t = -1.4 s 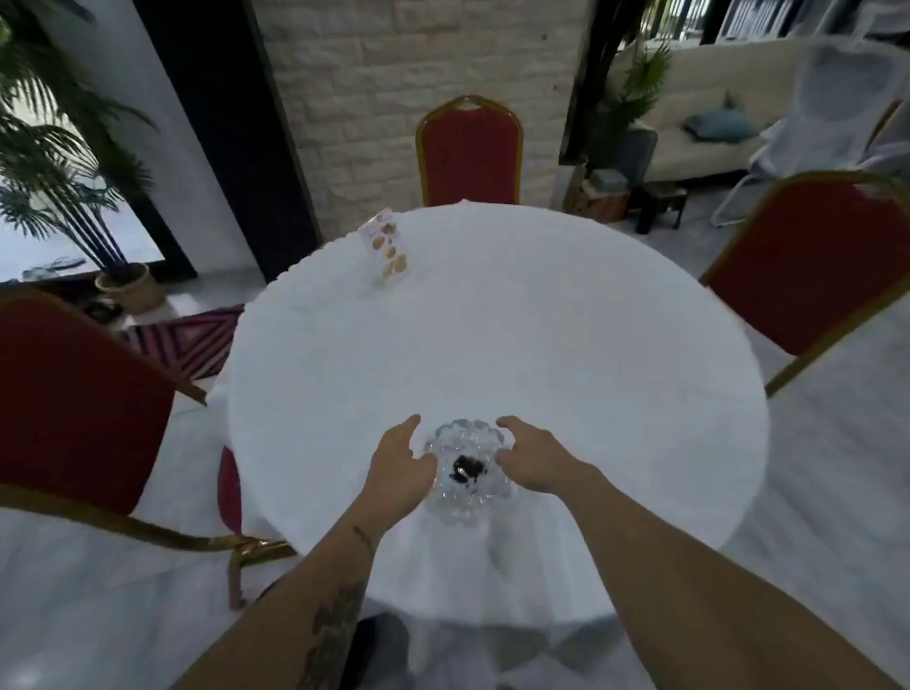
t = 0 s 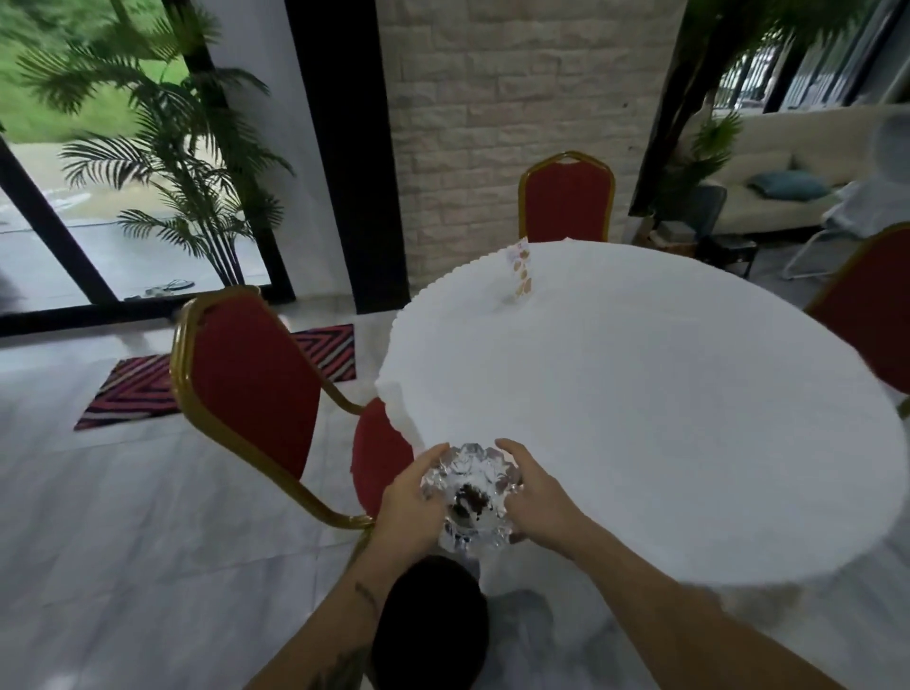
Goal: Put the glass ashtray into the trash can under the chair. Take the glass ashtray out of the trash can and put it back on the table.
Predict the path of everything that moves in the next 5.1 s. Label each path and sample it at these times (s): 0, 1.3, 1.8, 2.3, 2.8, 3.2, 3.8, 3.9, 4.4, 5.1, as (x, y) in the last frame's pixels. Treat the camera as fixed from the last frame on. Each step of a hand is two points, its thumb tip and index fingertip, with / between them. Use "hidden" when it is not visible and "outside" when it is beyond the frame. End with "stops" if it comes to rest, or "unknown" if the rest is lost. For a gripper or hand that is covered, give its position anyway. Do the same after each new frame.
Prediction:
clear glass ashtray: (473, 494) (410, 605) (411, 616) (412, 625) (408, 622) (410, 620) stops
left hand: (437, 494)/(450, 449) (391, 599)/(396, 566) (394, 625)/(405, 610) (397, 643)/(404, 613) (382, 629)/(400, 601) (383, 626)/(400, 598) (381, 623)/(398, 600) (381, 623)/(396, 600) (382, 620)/(393, 597) (382, 604)/(386, 580)
right hand: (519, 498)/(492, 443) (437, 600)/(420, 572) (435, 619)/(418, 603) (438, 630)/(418, 603) (432, 626)/(414, 612) (428, 627)/(415, 610) (428, 624)/(413, 610) (428, 625)/(411, 611) (420, 629)/(408, 608) (433, 602)/(418, 570)

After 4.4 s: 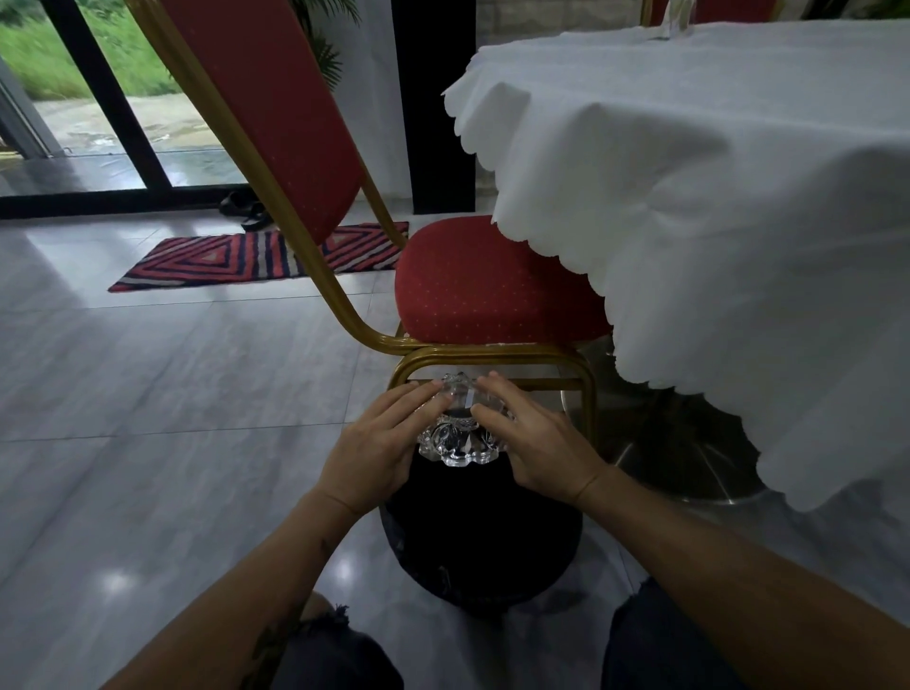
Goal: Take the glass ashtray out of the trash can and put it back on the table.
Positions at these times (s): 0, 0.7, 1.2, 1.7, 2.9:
clear glass ashtray: (461, 423) (466, 437) (419, 317) outside outside
left hand: (424, 434)/(446, 393) (427, 413)/(436, 382) (352, 282)/(368, 256) outside outside
right hand: (491, 442)/(471, 409) (506, 433)/(486, 381) (482, 317)/(454, 262) outside outside

